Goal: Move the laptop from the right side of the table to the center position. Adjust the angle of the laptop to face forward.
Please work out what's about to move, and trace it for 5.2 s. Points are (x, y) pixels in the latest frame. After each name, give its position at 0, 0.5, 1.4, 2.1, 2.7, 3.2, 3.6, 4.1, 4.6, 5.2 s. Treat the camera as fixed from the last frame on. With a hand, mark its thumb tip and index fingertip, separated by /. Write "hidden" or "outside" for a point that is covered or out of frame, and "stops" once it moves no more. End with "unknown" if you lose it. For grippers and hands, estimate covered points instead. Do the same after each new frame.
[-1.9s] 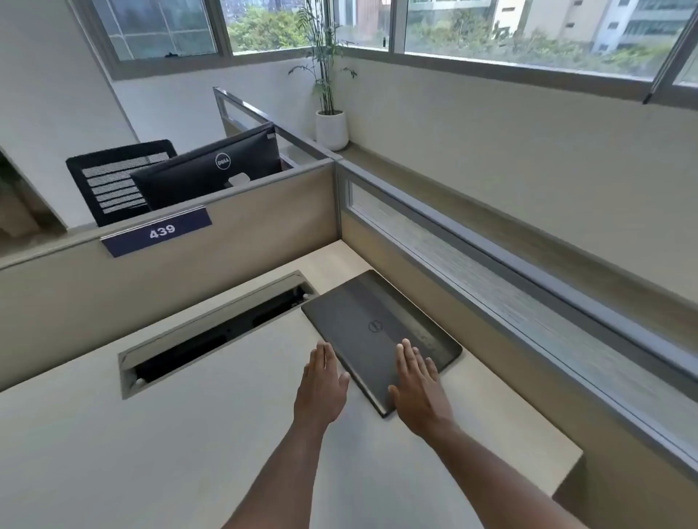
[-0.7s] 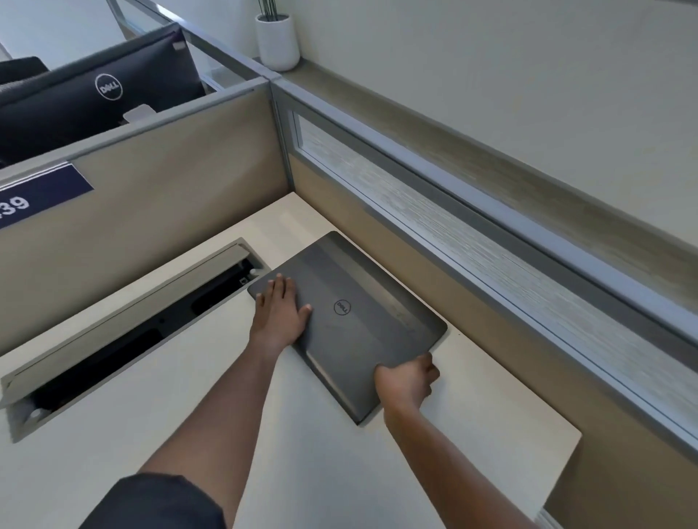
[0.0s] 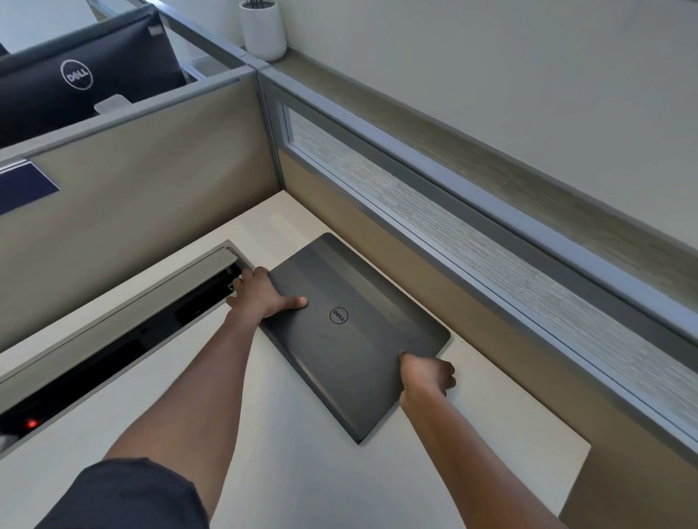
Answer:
dark gray Dell laptop: (345, 325) (335, 338) (215, 441) (122, 517) (128, 508) (125, 507) (123, 508) (121, 508) (126, 507) (117, 518)
left hand: (307, 302)/(265, 280) (288, 319)/(243, 298) (128, 516)/(85, 524) outside outside outside outside outside outside outside
right hand: (405, 355)/(430, 372) (415, 354)/(413, 362) (301, 362)/(305, 361) (214, 384)/(220, 384) (217, 380)/(223, 377) (222, 386)/(223, 375) (222, 387)/(224, 372) (220, 389)/(223, 373) (223, 390)/(227, 373) (223, 448)/(222, 411)

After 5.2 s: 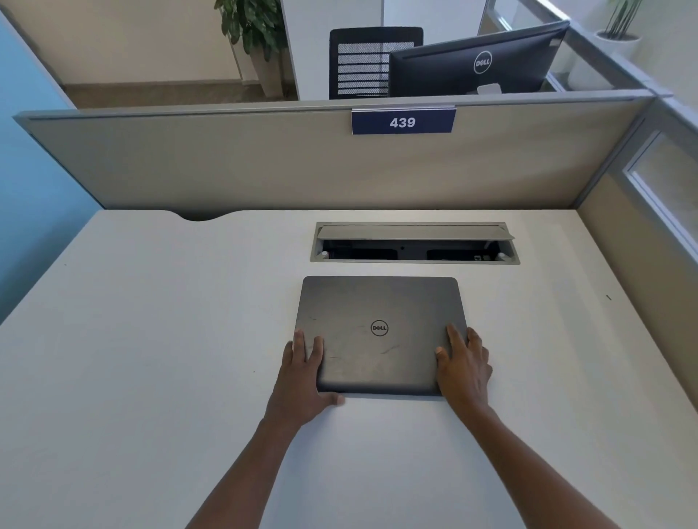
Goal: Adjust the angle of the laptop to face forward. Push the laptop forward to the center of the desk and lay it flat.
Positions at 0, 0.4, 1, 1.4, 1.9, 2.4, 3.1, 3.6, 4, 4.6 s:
dark gray Dell laptop: (381, 333) (377, 328) (380, 333) (380, 335) (390, 340) (400, 328) (383, 331) (387, 328) stops
left hand: (348, 399)/(317, 335) (342, 392)/(312, 337) (371, 380)/(374, 391) (376, 391)/(376, 392) (389, 391)/(363, 389) (347, 348)/(332, 340) (345, 282)/(363, 273) (367, 269)/(396, 261) (376, 274)/(400, 267) (385, 293)/(388, 271)
right hand: (444, 351)/(453, 330) (442, 347)/(445, 327) (391, 304)/(396, 278) (386, 305)/(390, 279) (404, 313)/(414, 288) (425, 309)/(448, 305) (431, 365)/(425, 376) (399, 379)/(388, 401) stops

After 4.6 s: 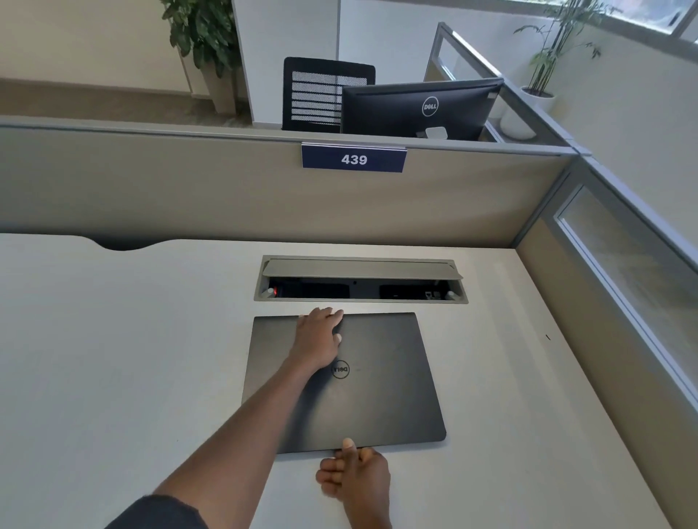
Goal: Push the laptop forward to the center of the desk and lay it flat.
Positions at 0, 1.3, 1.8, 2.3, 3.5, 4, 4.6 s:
left hand: (334, 337)/(338, 312) (279, 450)/(258, 397) (266, 445)/(257, 399) (264, 445)/(258, 399) (316, 406)/(304, 367) (332, 417)/(316, 380) (333, 414)/(316, 374)
right hand: (347, 443)/(338, 459) (417, 446)/(423, 392) (417, 449)/(423, 398) (420, 448)/(423, 401) (358, 414)/(376, 372) (345, 415)/(370, 378) (346, 413)/(369, 377)

